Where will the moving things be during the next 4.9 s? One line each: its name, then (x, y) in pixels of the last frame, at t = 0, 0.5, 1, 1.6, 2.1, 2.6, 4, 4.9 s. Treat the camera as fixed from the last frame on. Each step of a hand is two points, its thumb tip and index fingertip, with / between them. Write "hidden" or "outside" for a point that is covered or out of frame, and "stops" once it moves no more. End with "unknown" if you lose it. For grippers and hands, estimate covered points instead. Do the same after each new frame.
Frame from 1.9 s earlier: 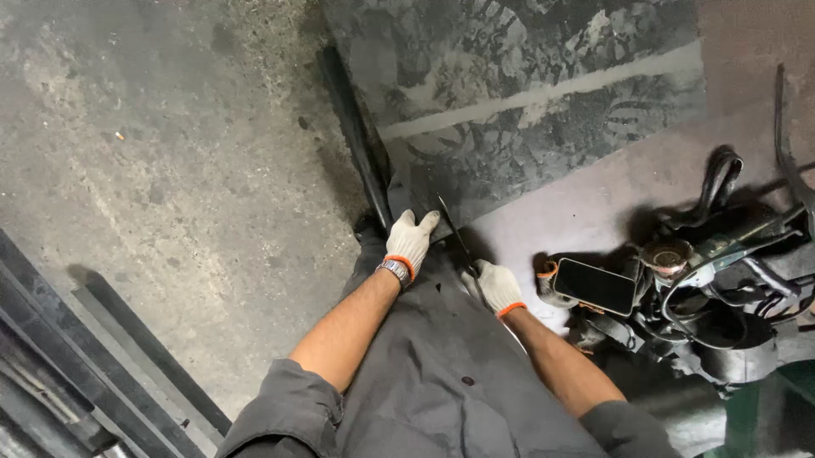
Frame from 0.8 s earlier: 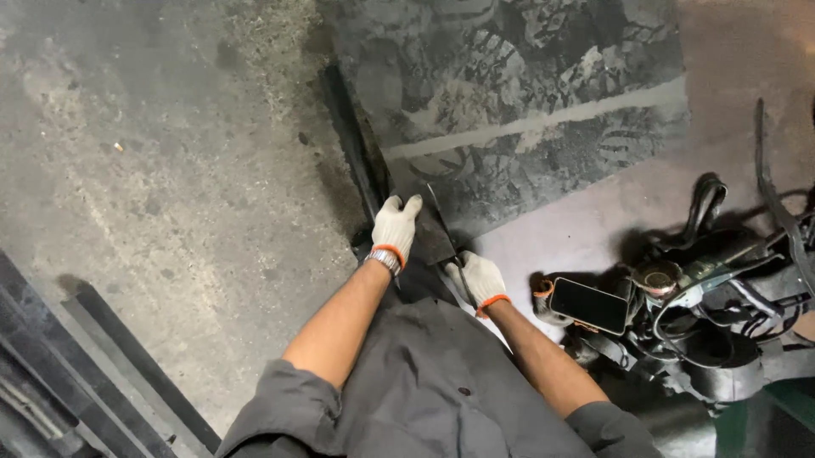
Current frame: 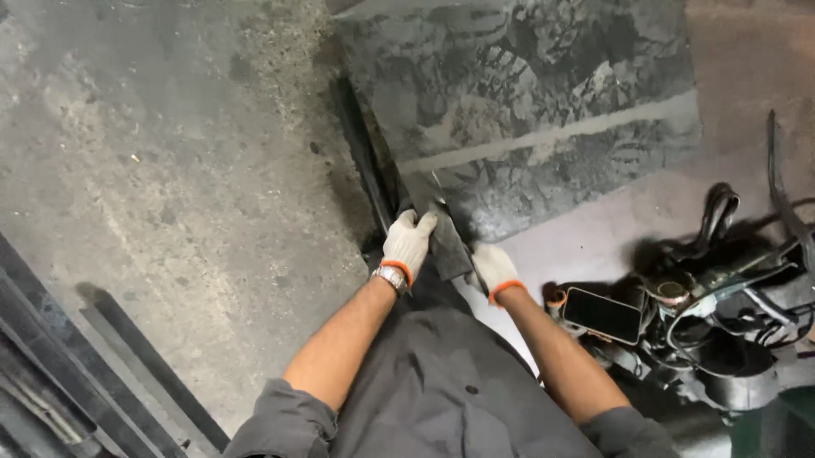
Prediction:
large metal scissors: (463, 247) (449, 235) (453, 231) (443, 203) (454, 207) (445, 186) (433, 168) (423, 136)
large dusty black rubber sheet: (525, 117) (525, 119) (529, 112) (537, 100) (544, 98) (538, 103) (553, 112) (564, 120)
black rubber strip: (437, 233) (429, 238) (434, 236) (428, 224) (432, 217) (420, 209) (409, 186) (401, 179)
left hand: (432, 213)/(420, 220) (418, 192)/(407, 202) (421, 190)/(406, 195) (409, 160)/(392, 164) (421, 162)/(412, 173) (411, 153)/(403, 165) (392, 120)/(376, 125) (397, 128)/(386, 140)
right hand: (468, 266)/(474, 259) (450, 255)/(460, 259) (456, 245)/(466, 253) (441, 223)/(453, 231) (461, 227)/(473, 233) (451, 204)/(458, 207) (436, 189)/(449, 192) (425, 161)/(438, 167)

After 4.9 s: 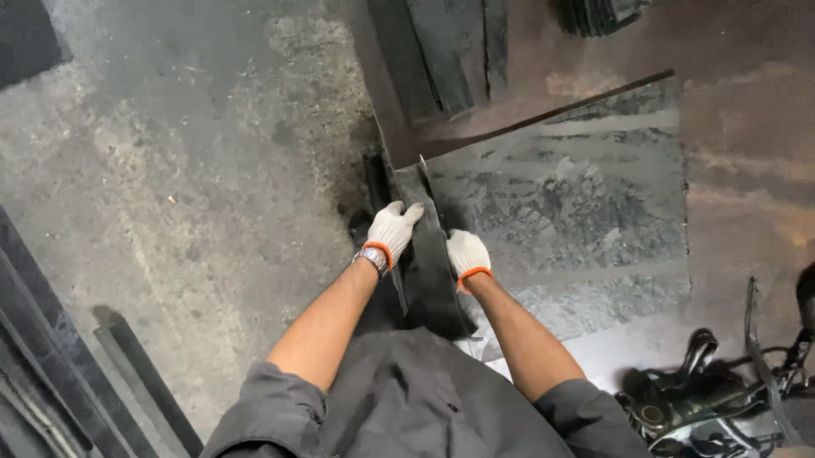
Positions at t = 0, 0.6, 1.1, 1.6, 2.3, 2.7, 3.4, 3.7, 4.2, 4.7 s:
large metal scissors: (438, 214) (481, 233) (513, 297) (508, 306) (516, 343) (516, 378) (478, 351) (473, 347) stops
large dusty black rubber sheet: (563, 221) (566, 216) (566, 216) (542, 199) (539, 198) (530, 203) (519, 207) stops
black rubber strip: (427, 252) (445, 231) outside stops
left hand: (421, 205)/(407, 213) (441, 181)/(433, 167) outside (458, 246)/(434, 248) (449, 242)/(440, 250) (444, 243)/(435, 249) (455, 315)/(435, 326) (453, 316)/(432, 325) (451, 312)/(429, 324) (446, 307)/(428, 309)
right hand: (438, 236)/(447, 243) (471, 248)/(481, 259) (503, 311)/(511, 326) (491, 316)/(493, 336) (503, 360)/(504, 379) (508, 396)/(521, 417) (467, 369)/(485, 388) (464, 364)/(480, 380) (465, 370)/(478, 375) (461, 364)/(475, 375)

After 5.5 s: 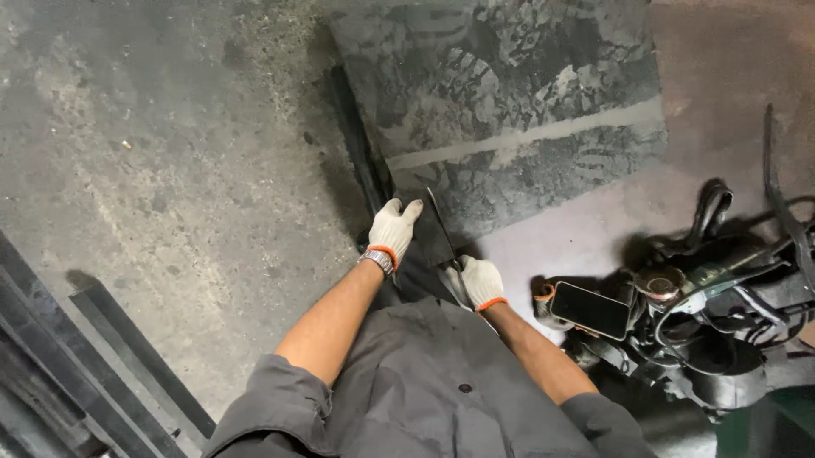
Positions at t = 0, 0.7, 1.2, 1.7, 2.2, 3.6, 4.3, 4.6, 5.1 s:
large metal scissors: (450, 244) (454, 211) (449, 225) (447, 207) (432, 196) (437, 169) (434, 149) (437, 154) (429, 166)
large dusty black rubber sheet: (503, 102) (504, 95) (504, 99) (505, 90) (505, 88) (519, 93) (525, 107) stops
black rubber strip: (424, 235) (440, 228) (431, 231) (431, 225) (420, 220) (429, 201) (428, 190) (430, 190) (417, 192)
left hand: (418, 201)/(400, 204) (432, 212)/(421, 220) (412, 179)/(402, 186) (413, 182)/(401, 193) (395, 151)/(383, 158) (400, 132)/(385, 143) (397, 126)/(388, 139) (393, 110)/(381, 121) (386, 116)/(378, 128)
right hand: (447, 268)/(460, 269) (453, 242)/(461, 246) (445, 249)/(458, 248) (448, 238)/(457, 241) (428, 220)/(441, 221) (435, 199)/(449, 199) (432, 178)/(445, 181) (437, 183)/(448, 184) (442, 186)/(450, 190)

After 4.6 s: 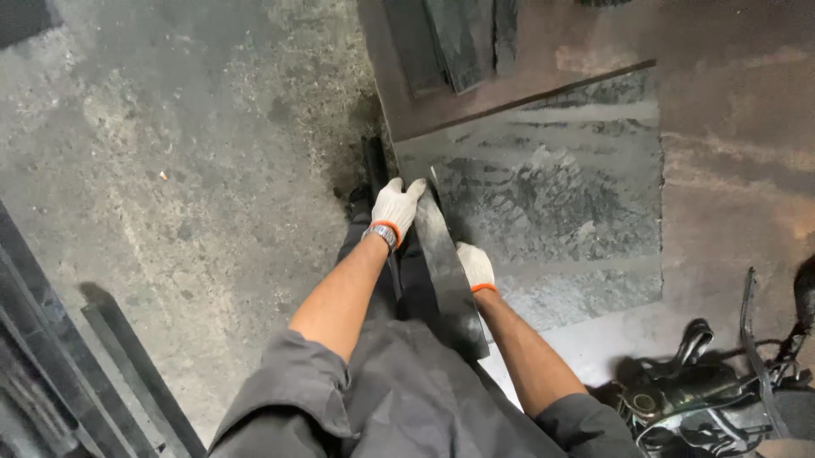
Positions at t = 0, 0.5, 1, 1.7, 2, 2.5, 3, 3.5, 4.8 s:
large metal scissors: (448, 224) (440, 233) (441, 199) (477, 220) (497, 240) (500, 239) (502, 251) (512, 294) (476, 332)
large dusty black rubber sheet: (545, 206) (544, 208) (555, 213) (570, 189) (570, 189) (570, 189) (570, 189) (523, 186) (530, 194)
black rubber strip: (441, 254) (428, 254) (435, 250) (435, 225) outside (439, 37) (439, 37) (439, 37) hidden
left hand: (423, 180)/(409, 187) (416, 184)/(404, 192) (424, 192)/(408, 204) (437, 168)/(440, 160) outside (420, 94)/(420, 104) (465, 234)/(445, 243) (452, 231)/(433, 245) (454, 294)/(435, 306)
right hand: (445, 250)/(453, 252) (448, 253)/(454, 258) (435, 221)/(446, 230) (470, 236)/(481, 251) (490, 251)/(501, 269) (485, 250)/(489, 269) (488, 266)/(483, 284) (500, 311)/(501, 326) (465, 349)/(479, 360)

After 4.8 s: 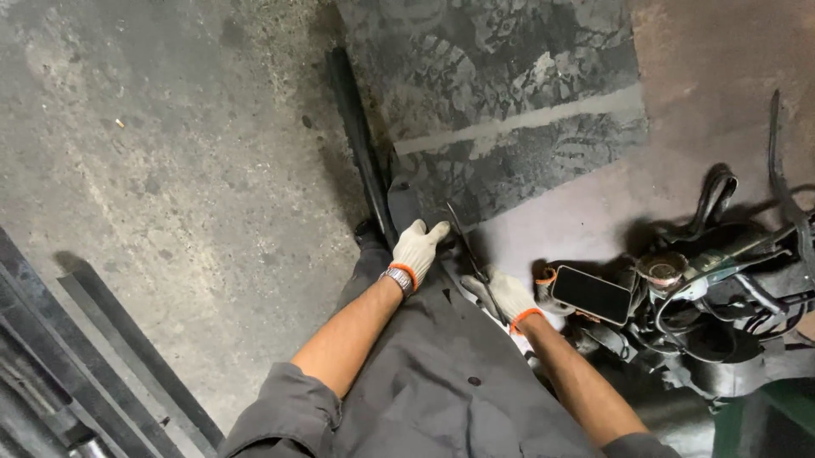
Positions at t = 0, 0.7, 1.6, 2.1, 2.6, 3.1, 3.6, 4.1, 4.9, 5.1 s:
large metal scissors: (474, 260) (465, 254) (457, 229) (456, 230) (463, 229) (456, 208) (455, 209) (446, 178) (457, 190) (453, 157)
large dusty black rubber sheet: (497, 87) (503, 87) (509, 88) (509, 86) (510, 81) (509, 74) (518, 87) (520, 76) (525, 82) (535, 82)
black rubber strip: hidden hidden (434, 217) (433, 221) (444, 216) (439, 218) (435, 221) (438, 214) (442, 198) (445, 185)
left hand: (445, 224)/(427, 240) (440, 223)/(422, 236) (438, 220)/(424, 226) (426, 183)/(408, 187) (437, 188)/(418, 204) (430, 175)/(416, 185) (423, 165)/(405, 166) (426, 173)/(410, 188) (420, 140)/(406, 156) (431, 145)/(415, 158)
right hand: (464, 279)/(481, 287) (461, 275)/(476, 284) (452, 246)/(462, 256) (451, 252)/(462, 251) (462, 252)/(470, 252) (457, 231)/(467, 233) (460, 230)/(468, 234) (447, 207)/(456, 211) (462, 207)/(466, 210) (458, 179)/(464, 185)

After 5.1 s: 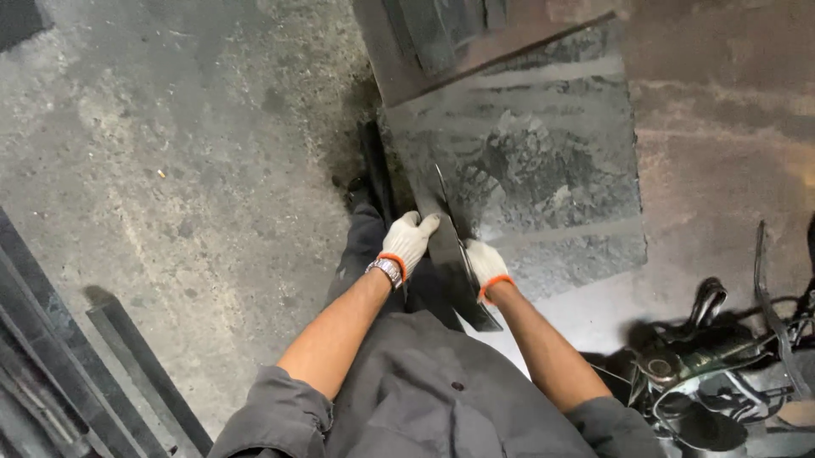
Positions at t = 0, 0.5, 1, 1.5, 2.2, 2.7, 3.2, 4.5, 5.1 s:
large metal scissors: (456, 226) (450, 241) (455, 243) (445, 212) (444, 218) (440, 183) (452, 183) (505, 251) (495, 287)
large dusty black rubber sheet: (528, 173) (526, 180) (533, 184) (532, 190) (534, 190) (541, 196) (545, 192) (513, 172) (510, 170)
black rubber strip: (446, 252) (431, 246) (435, 234) (431, 227) (428, 229) (437, 222) (435, 201) (408, 19) hidden
left hand: (436, 216)/(421, 225) (421, 195)/(403, 198) (425, 198)/(408, 210) (423, 186)/(406, 199) (417, 171)/(400, 175) (423, 175)/(413, 185) (426, 151)/(425, 146) (447, 222)/(430, 230) (441, 218)/(430, 229)
right hand: (459, 247)/(465, 253) (446, 257)/(458, 260) (458, 256)/(465, 259) (446, 233)/(455, 238) (446, 235)/(458, 242) (437, 203)/(448, 209) (457, 202)/(462, 213) (488, 266)/(492, 283) (481, 303)/(486, 327)

